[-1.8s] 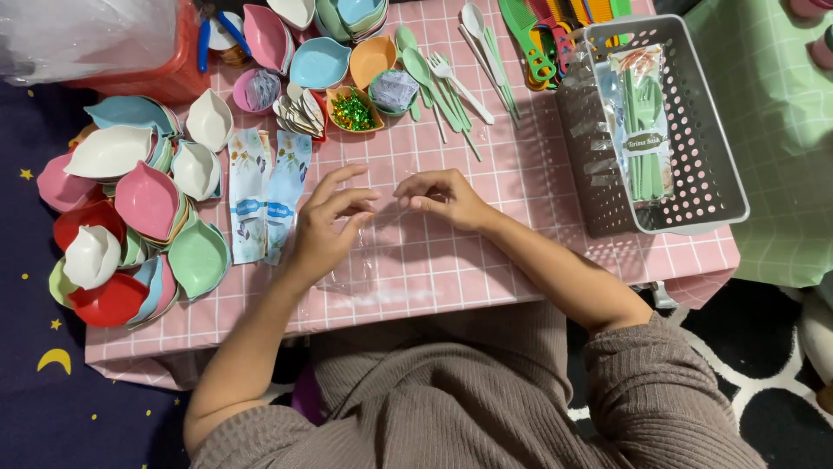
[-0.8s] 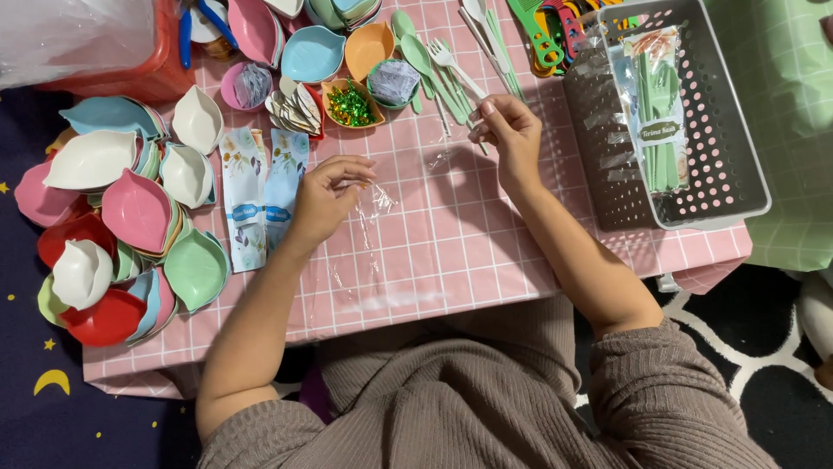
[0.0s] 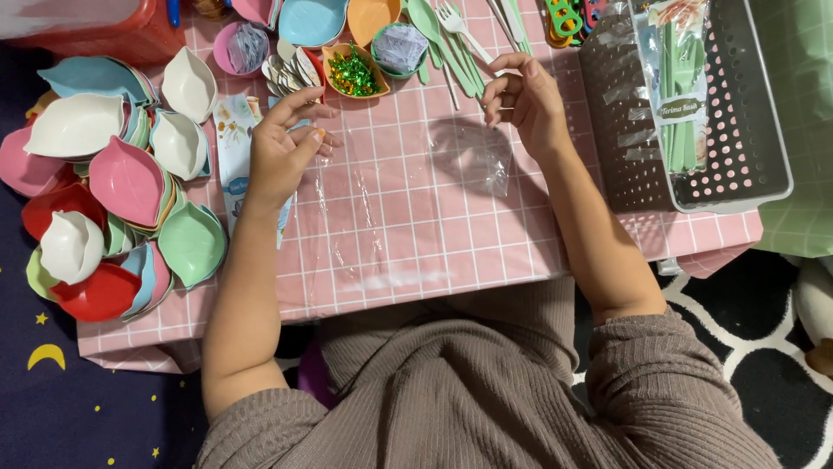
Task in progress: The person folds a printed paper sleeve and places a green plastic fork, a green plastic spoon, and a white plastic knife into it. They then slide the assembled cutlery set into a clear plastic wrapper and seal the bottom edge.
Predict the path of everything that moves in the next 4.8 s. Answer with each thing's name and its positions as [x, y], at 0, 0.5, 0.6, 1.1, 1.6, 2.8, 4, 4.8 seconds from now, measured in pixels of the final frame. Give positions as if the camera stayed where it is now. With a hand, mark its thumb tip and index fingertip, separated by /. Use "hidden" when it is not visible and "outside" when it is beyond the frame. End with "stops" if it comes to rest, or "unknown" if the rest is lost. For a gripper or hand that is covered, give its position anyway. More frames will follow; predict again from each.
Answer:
clear plastic wrapper: [469, 156] [451, 205] [455, 202] [426, 208] [423, 204] [427, 200] [442, 185] [443, 186]
left hand: [321, 132]/[321, 91] [374, 173]/[376, 120] [379, 179]/[372, 115] [366, 156]/[363, 126] [374, 156]/[389, 146] [407, 184]/[408, 156] [297, 142]/[289, 145] [372, 266]/[326, 224]
right hand: [527, 65]/[494, 70] [428, 177]/[424, 147] [432, 172]/[429, 143] [419, 187]/[406, 177] [420, 178]/[411, 172] [426, 165]/[418, 155] [460, 140]/[446, 129] [455, 142]/[444, 131]

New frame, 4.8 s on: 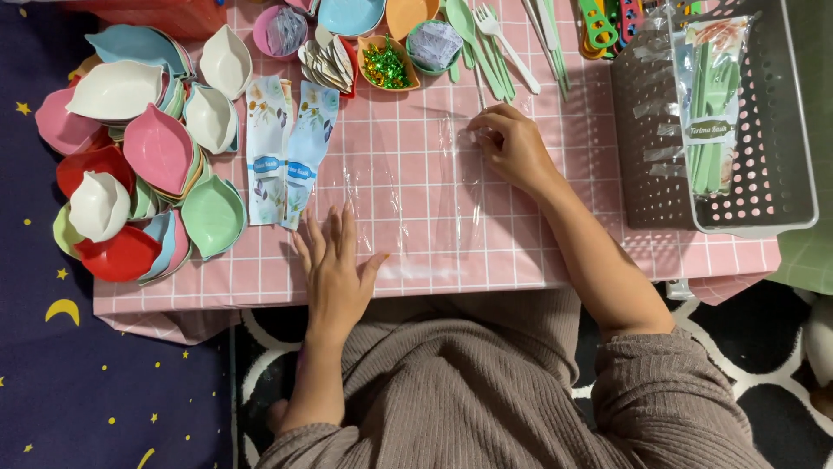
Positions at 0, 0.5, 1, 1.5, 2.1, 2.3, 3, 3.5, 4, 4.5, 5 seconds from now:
stack of clear plastic wrappers: [366, 205] [380, 205] [385, 204] [378, 193] stops
blue floral paper sleeve: [306, 152] [306, 152] [306, 152] [308, 148] [299, 146] [306, 117] [439, 148] [446, 193] [437, 227] [439, 232] [443, 238]
left hand: [388, 252]/[347, 206] [413, 201]/[373, 162] [416, 229]/[392, 175] [331, 171]/[306, 136] [294, 142]/[302, 128] [286, 131]/[292, 107] [407, 140]/[421, 131] [432, 173]/[436, 156] [431, 168]/[434, 174] [402, 159]/[427, 167] [424, 168]/[437, 169]
right hand: [480, 140]/[470, 128] [478, 139]/[468, 131] [481, 140]/[470, 133] [481, 139]/[470, 131] [479, 143]/[470, 129] [481, 146]/[471, 130] [501, 115]/[477, 112] [462, 153]/[455, 134] [452, 174]/[440, 165] [450, 182]/[433, 169] [449, 177]/[432, 166]

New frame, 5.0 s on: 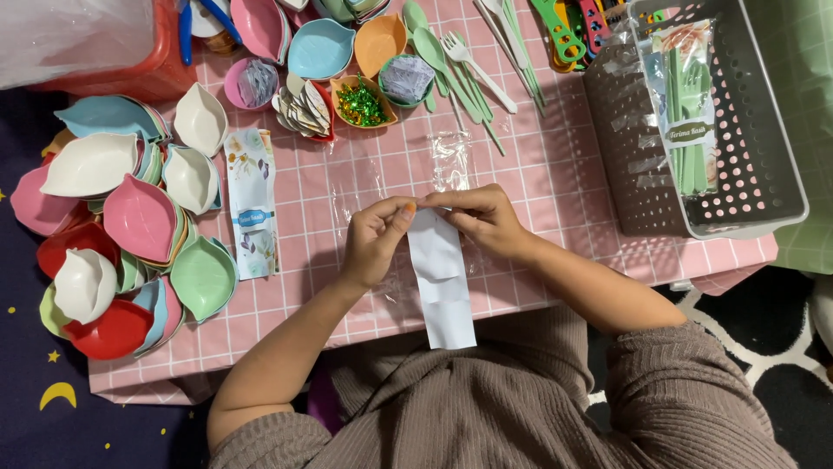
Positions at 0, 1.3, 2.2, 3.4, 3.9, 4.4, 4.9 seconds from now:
blue floral paper sleeve: [441, 274] [443, 259] [425, 231] [433, 197] [438, 189] [424, 178] [420, 170]
left hand: [412, 205]/[426, 203] [408, 206]/[417, 228] [409, 201]/[401, 224] [416, 206]/[411, 217] [430, 218]/[417, 225] [416, 210]/[409, 219] [410, 205]/[403, 214]
right hand: [439, 209]/[420, 201] [446, 187]/[436, 195] [430, 206]/[438, 209] [434, 201]/[446, 225] [448, 190]/[453, 216] [435, 198]/[446, 212] [423, 213]/[439, 225]

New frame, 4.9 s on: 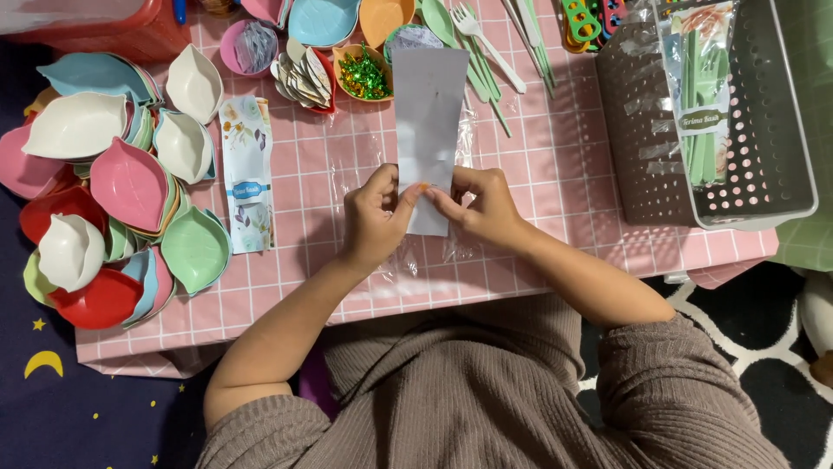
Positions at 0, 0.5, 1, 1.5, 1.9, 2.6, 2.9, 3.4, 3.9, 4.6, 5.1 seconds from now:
blue floral paper sleeve: [427, 146] [443, 113] [454, 99] [484, 139] [489, 146] [489, 126] [487, 127] [459, 150] [451, 175] [453, 181] [445, 210]
left hand: [413, 183]/[406, 192] [422, 187]/[411, 203] [424, 192]/[414, 193] [440, 207]/[452, 202] [429, 207]/[417, 168] [423, 197]/[431, 178] [420, 197]/[429, 179] [440, 174]/[437, 157] [435, 158]/[431, 161] [434, 170]/[426, 180] [409, 148]/[414, 165]
right hand: [426, 193]/[442, 205] [435, 188]/[448, 202] [430, 174]/[445, 187] [504, 139]/[471, 85] [482, 135]/[457, 101] [483, 127]/[489, 108] [483, 131]/[489, 109] [453, 155]/[460, 133] [444, 158]/[444, 135] [462, 139]/[453, 142] [438, 159]/[434, 171]

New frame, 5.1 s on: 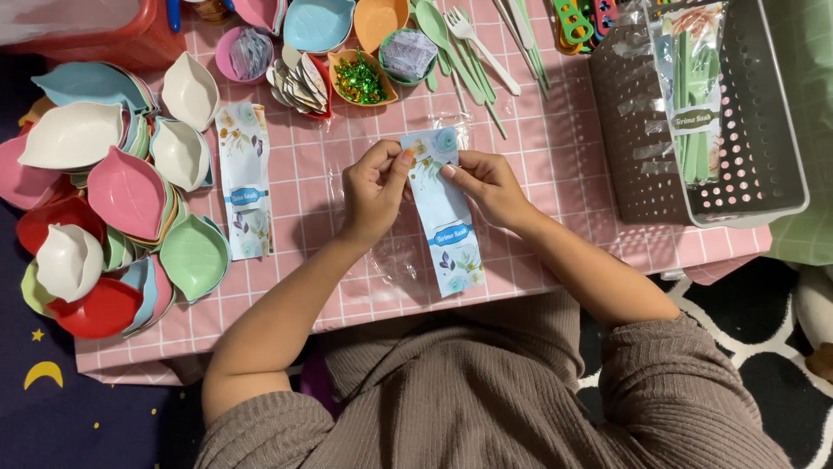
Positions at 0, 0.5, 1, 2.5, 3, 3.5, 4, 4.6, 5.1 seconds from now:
blue floral paper sleeve: [442, 212] [454, 175] [406, 143] [396, 138] [414, 144] [410, 137] [409, 134] [412, 126] [409, 113]
white plastic fork: [483, 52] [483, 52] [483, 52] [488, 50] [451, 70] [439, 86] [433, 91] [423, 107] [419, 106]
left hand: [405, 152]/[410, 168] [434, 175]/[425, 161] [387, 138]/[381, 121] [383, 138]/[387, 116] [410, 168]/[407, 125] [415, 177]/[406, 119] [415, 176]/[403, 109] [412, 171]/[398, 102] [402, 165]/[402, 115]
right hand: [434, 162]/[430, 174] [468, 138]/[461, 146] [517, 43]/[510, 46] [478, 55]/outside [440, 84]/outside [433, 97]/[477, 8] [428, 102]/[461, 16] [417, 106]/[433, 33] [417, 107]/[431, 36]

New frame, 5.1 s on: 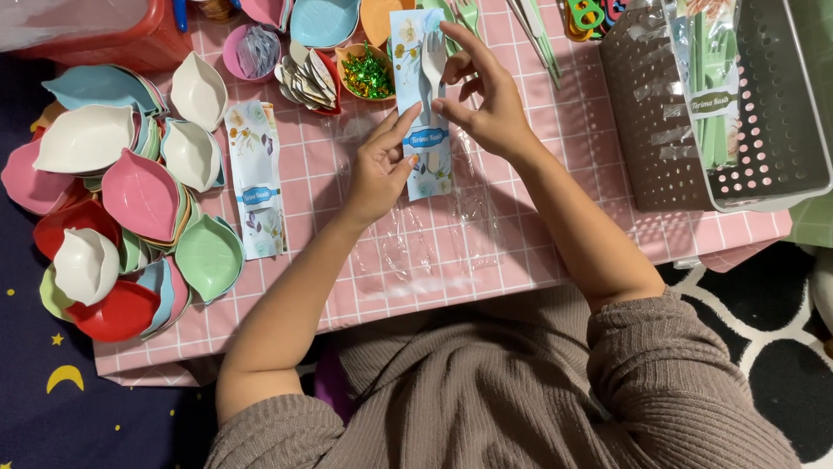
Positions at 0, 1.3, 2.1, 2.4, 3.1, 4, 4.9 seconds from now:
blue floral paper sleeve: [422, 107] [413, 104] [412, 108] [405, 105] [400, 103] [422, 115] [426, 120]
white plastic fork: [433, 99] [423, 125] [423, 125] [416, 124] [411, 122] [428, 138] [432, 145]
white plastic spoon: [531, 13] [531, 13] [531, 13] [531, 13] [552, 8] [472, 63] [458, 69]
left hand: [415, 160]/[414, 109] [427, 159]/[405, 98] [429, 160]/[408, 110] [422, 157]/[416, 117] [416, 151]/[392, 100] [437, 169]/[414, 107] [440, 173]/[419, 115]
right hand: [431, 100]/[445, 28] [428, 95]/[423, 57] [502, 37]/[492, 25] [512, 38]/[517, 12] [561, 50]/[546, 14] [451, 82]/[441, 83] [447, 93]/[438, 101]

